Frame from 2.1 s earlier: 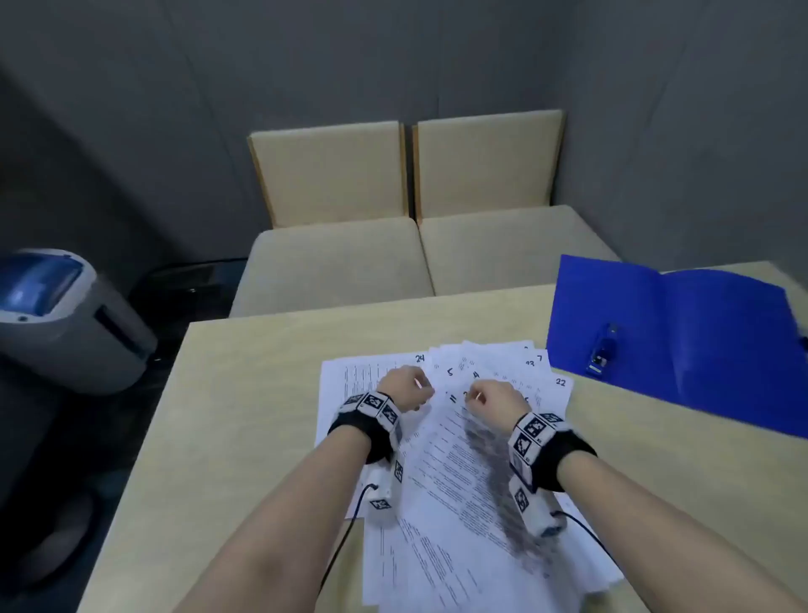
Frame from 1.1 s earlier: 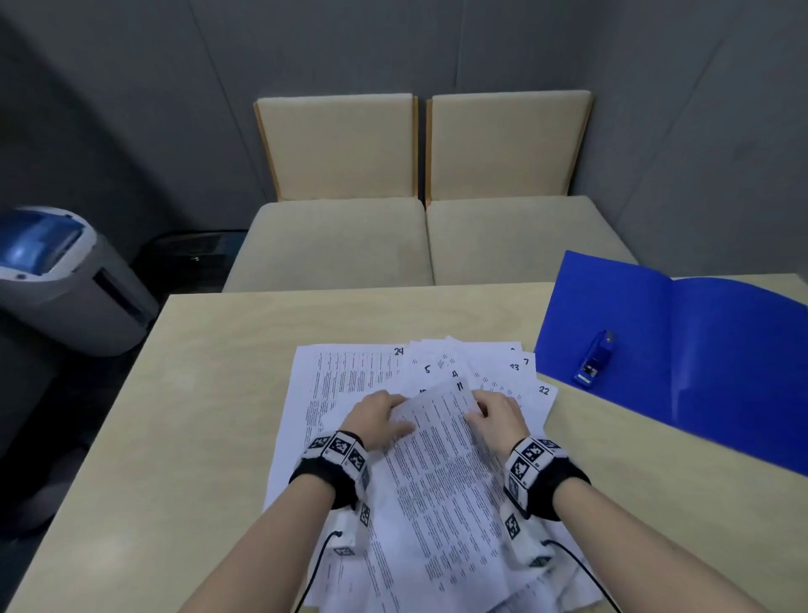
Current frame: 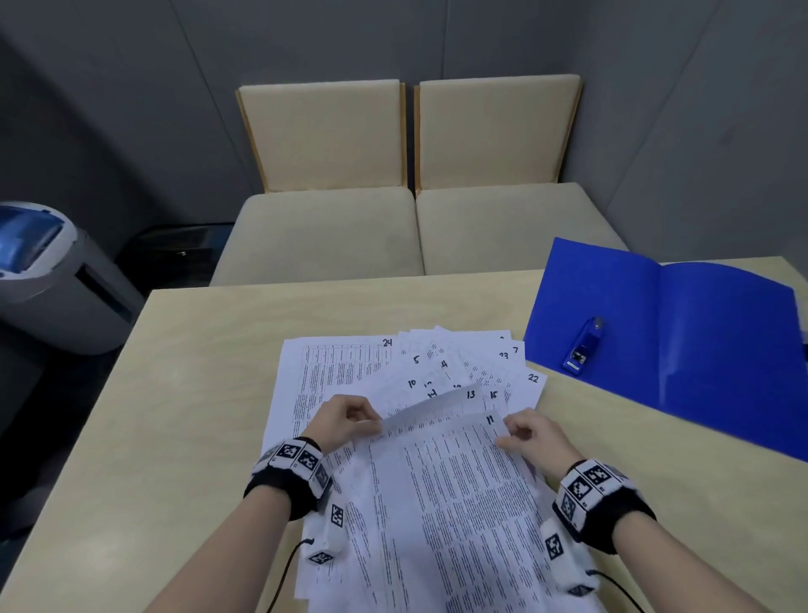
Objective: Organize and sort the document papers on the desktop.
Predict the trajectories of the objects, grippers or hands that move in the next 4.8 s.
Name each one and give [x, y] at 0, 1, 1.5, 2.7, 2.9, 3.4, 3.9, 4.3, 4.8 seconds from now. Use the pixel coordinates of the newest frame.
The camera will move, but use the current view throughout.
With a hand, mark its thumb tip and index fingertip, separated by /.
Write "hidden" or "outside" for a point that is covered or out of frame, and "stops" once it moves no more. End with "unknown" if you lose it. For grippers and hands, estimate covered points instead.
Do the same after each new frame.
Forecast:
printed sheet numbered 11: [457, 525] [467, 510] [542, 504] [457, 488] [448, 486] [367, 494] [196, 500] [192, 491] [192, 491]
printed sheet numbered 13: [436, 487] [451, 491] [519, 496] [441, 472] [431, 470] [354, 478] [205, 483] [194, 472] [194, 472]
printed sheet numbered 14: hidden hidden [441, 496] [412, 438] [415, 447] [349, 461] [218, 466] [204, 453] [204, 453]
left hand: [381, 428]/[377, 428] [392, 441]/[381, 423] [380, 452]/[369, 447] [374, 449]/[378, 429] [371, 415]/[357, 404] [305, 442]/[292, 420] [145, 443]/[144, 432] [321, 398]/[323, 375] [369, 415]/[374, 417]
right hand: [497, 443]/[513, 447] [498, 420]/[499, 411] [519, 406]/[514, 393] [465, 407]/[476, 385] [465, 399]/[471, 386] [402, 415]/[420, 387] [372, 436]/[376, 412] [427, 440]/[434, 414] [433, 435]/[447, 408]

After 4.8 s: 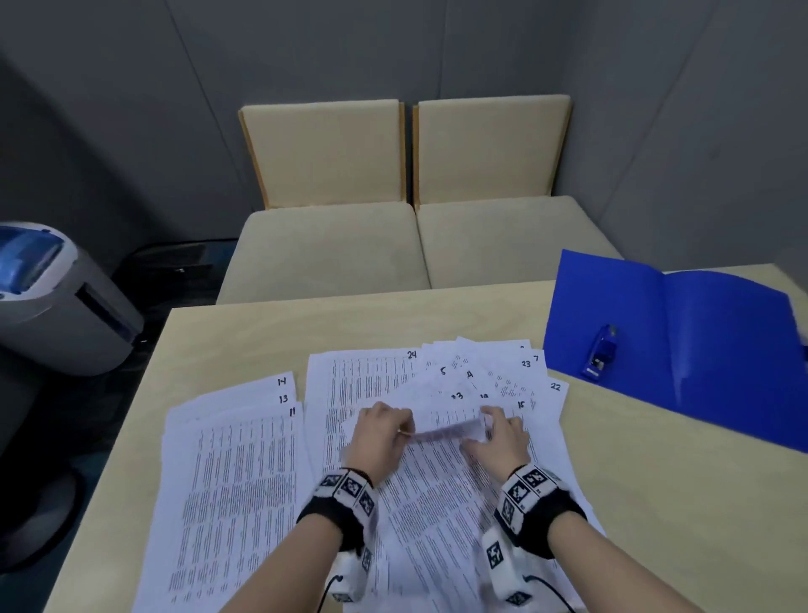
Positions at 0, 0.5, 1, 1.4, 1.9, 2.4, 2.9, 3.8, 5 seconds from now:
printed sheet numbered 10: [436, 499] [453, 521] [500, 504] [489, 504] [582, 482] [640, 464] stops
printed sheet numbered 15: [505, 499] [505, 499] [505, 499] [505, 499] [505, 499] [481, 481] [472, 527] [387, 325] [245, 436]
left hand: [404, 426]/[409, 428] [437, 414]/[429, 419] [436, 432]/[425, 399] [437, 430]/[426, 402] [420, 411]/[422, 415] [384, 418]/[394, 422] [396, 426]/[404, 424] [240, 424]/[247, 391] [390, 397]/[391, 387]
right hand: [467, 443]/[477, 416] [471, 446]/[489, 448] [618, 430]/[609, 428] [524, 434]/[540, 431] [635, 423]/[623, 412] [512, 418]/[511, 399] [503, 463]/[496, 455] [450, 325]/[445, 314] [470, 404]/[458, 399]

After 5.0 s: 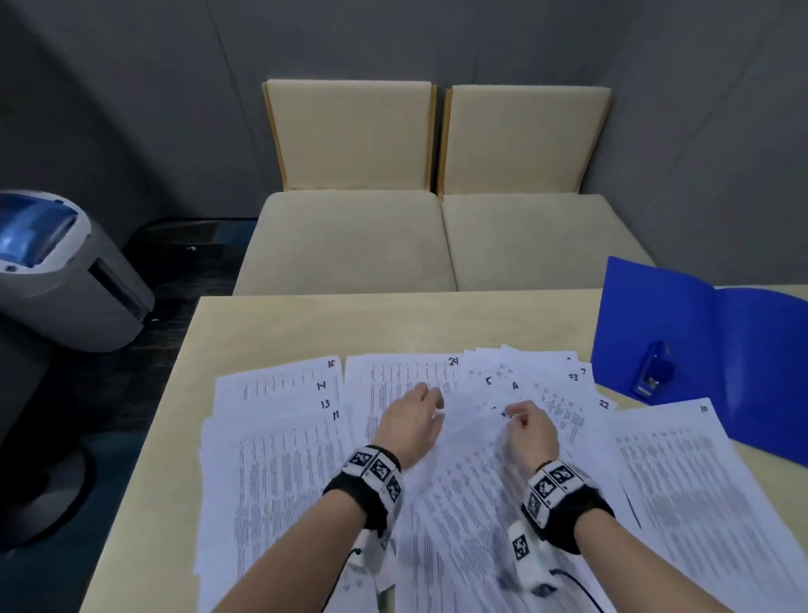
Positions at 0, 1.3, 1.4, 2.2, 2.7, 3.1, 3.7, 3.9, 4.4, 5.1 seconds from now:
printed sheet numbered 25: hidden [486, 522] [488, 520] [471, 433] [418, 273] [302, 352] [276, 382] stops
printed sheet numbered 3: [486, 512] [533, 570] [531, 563] [510, 496] stops
printed sheet numbered 4: hidden hidden hidden hidden hidden hidden hidden [539, 462] [550, 472] [561, 476]
left hand: [442, 410]/[440, 399] [479, 439]/[482, 444] [477, 437]/[483, 441] [347, 388]/[342, 348] [304, 363]/[317, 353] [304, 358]/[310, 356] [359, 364]/[367, 344] [481, 408]/[475, 390] [484, 456]/[474, 398] [470, 460]/[460, 419]
right hand: [521, 420]/[507, 414] [557, 483]/[582, 480] [555, 477]/[576, 476] [522, 362]/[524, 372] [472, 292]/[470, 286] [364, 326]/[349, 322] [446, 365]/[432, 360] [548, 391]/[532, 389] [520, 392]/[527, 391] [521, 382]/[525, 387]

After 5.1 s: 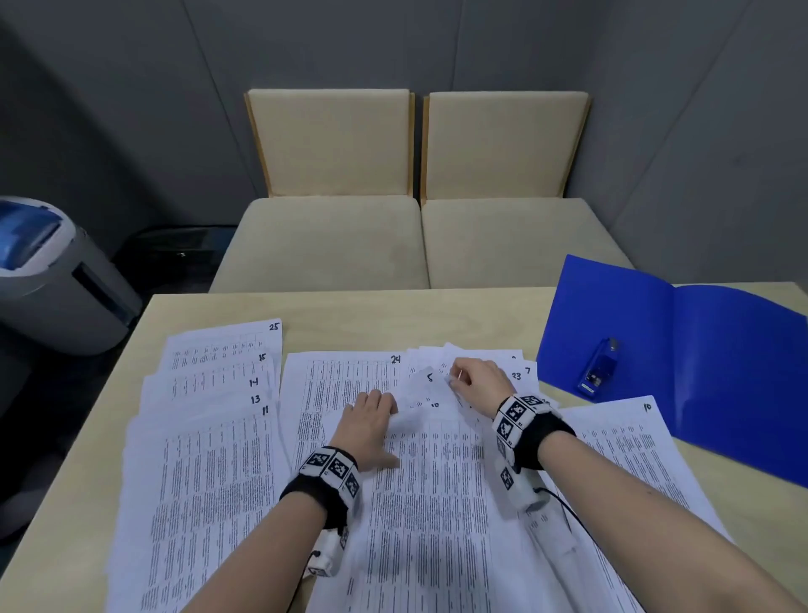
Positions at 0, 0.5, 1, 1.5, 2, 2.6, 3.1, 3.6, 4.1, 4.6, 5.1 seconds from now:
printed sheet numbered 3: [427, 506] [428, 509] [405, 507] [431, 484] [438, 477] [367, 338] [417, 509] [426, 519] [420, 517] [433, 515] [447, 514]
printed sheet numbered 4: [473, 470] [472, 313] [492, 489] [453, 514] [457, 517] [447, 510] [453, 491] [431, 494] [425, 492] [430, 501] [443, 501]
printed sheet numbered 5: hidden hidden hidden hidden hidden hidden hidden [384, 442] [382, 407] [398, 375] [396, 297]
left hand: [398, 456]/[392, 414] [377, 423]/[378, 426] [352, 407]/[359, 415] [372, 440]/[374, 422] [371, 437]/[373, 425] [293, 282]/[294, 261] [369, 414]/[367, 391] [359, 391]/[353, 383] [361, 381]/[354, 391] [344, 347]/[346, 341] [325, 203]/[334, 198]
right hand: [453, 377]/[457, 382] [562, 261]/[571, 261] [521, 385]/[523, 386] [486, 417]/[481, 398] [477, 418]/[482, 416] [497, 426]/[499, 404] [494, 410]/[491, 410] [491, 434]/[491, 418] [489, 435]/[482, 422] [488, 438]/[478, 426] [505, 430]/[513, 431]

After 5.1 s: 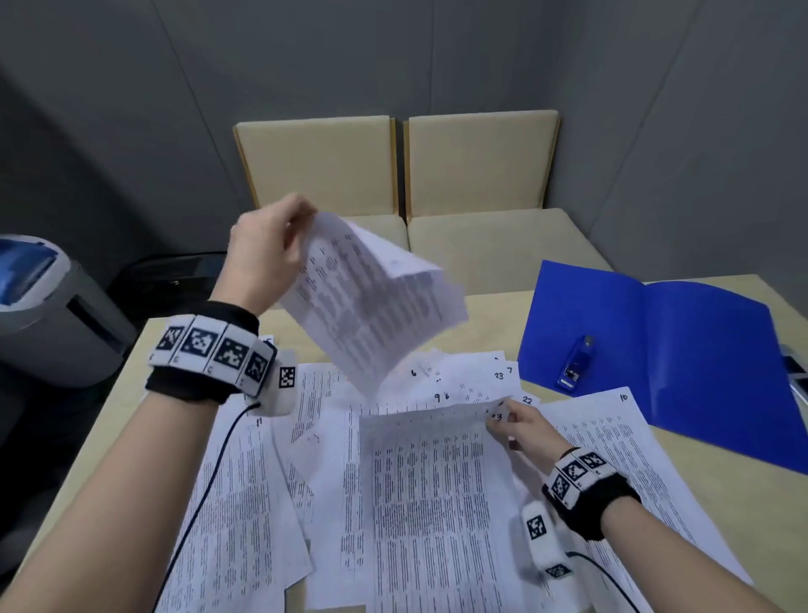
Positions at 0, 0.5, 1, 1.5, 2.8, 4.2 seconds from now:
printed sheet numbered 3: [436, 508] [431, 516] [423, 525] [416, 529] [429, 527] [432, 498]
printed sheet numbered 4: [429, 493] [423, 493] [414, 504] [408, 508] [423, 509] [427, 479]
printed sheet numbered 5: [372, 301] [398, 446] [398, 486] [395, 486] [411, 492] [413, 456]
printed sheet numbered 6: hidden hidden [366, 467] [366, 467] [363, 466] [372, 359]
left hand: [304, 221]/[312, 216] [370, 378]/[375, 387] [372, 428]/[376, 435] [364, 416]/[374, 421] [397, 384]/[383, 393] [379, 294]/[377, 305]
right hand: [487, 425]/[494, 425] [474, 427]/[470, 414] [459, 434]/[464, 429] [456, 442]/[461, 423] [477, 453]/[479, 449] [484, 394]/[474, 381]

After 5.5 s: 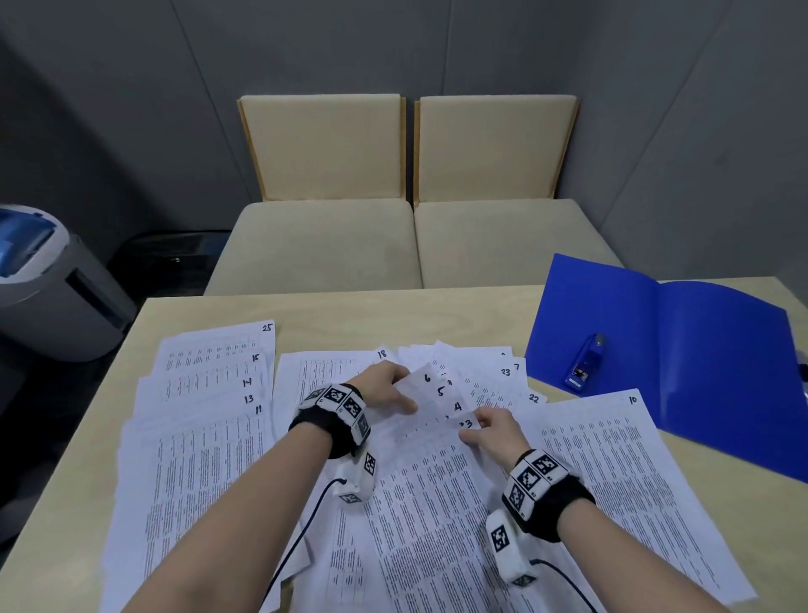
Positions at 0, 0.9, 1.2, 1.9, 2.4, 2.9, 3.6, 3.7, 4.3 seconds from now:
printed sheet numbered 3: [427, 525] [407, 498] [409, 494] [409, 499] [410, 501] [408, 508] [400, 499] [406, 496] [402, 481]
printed sheet numbered 4: [418, 503] [406, 478] [409, 475] [410, 480] [410, 482] [409, 488] [407, 480] [413, 477] [408, 463]
printed sheet numbered 5: [407, 483] [400, 460] [403, 457] [405, 462] [406, 462] [407, 468] [410, 461] [414, 457] [410, 445]
printed sheet numbered 6: [394, 465] [397, 443] [400, 442] [402, 445] [401, 444] [405, 451] [414, 444] [418, 438] [413, 428]
printed sheet numbered 7: [473, 442] [473, 442] [473, 442] [474, 442] [502, 341] [502, 310] [448, 393] [437, 404] [418, 415]
left hand: [419, 406]/[412, 400] [362, 445]/[351, 436] [362, 446]/[352, 437] [361, 446]/[354, 437] [364, 443]/[360, 427] [364, 433]/[366, 422] [373, 422]/[368, 404] [377, 418]/[372, 399] [370, 412]/[360, 400]
right hand: [456, 435]/[460, 433] [523, 371]/[513, 364] [495, 388]/[494, 381] [516, 379]/[510, 383] [571, 307]/[582, 320] [595, 319]/[601, 320] [512, 365]/[503, 358] [500, 370]/[490, 358] [520, 372]/[517, 373]

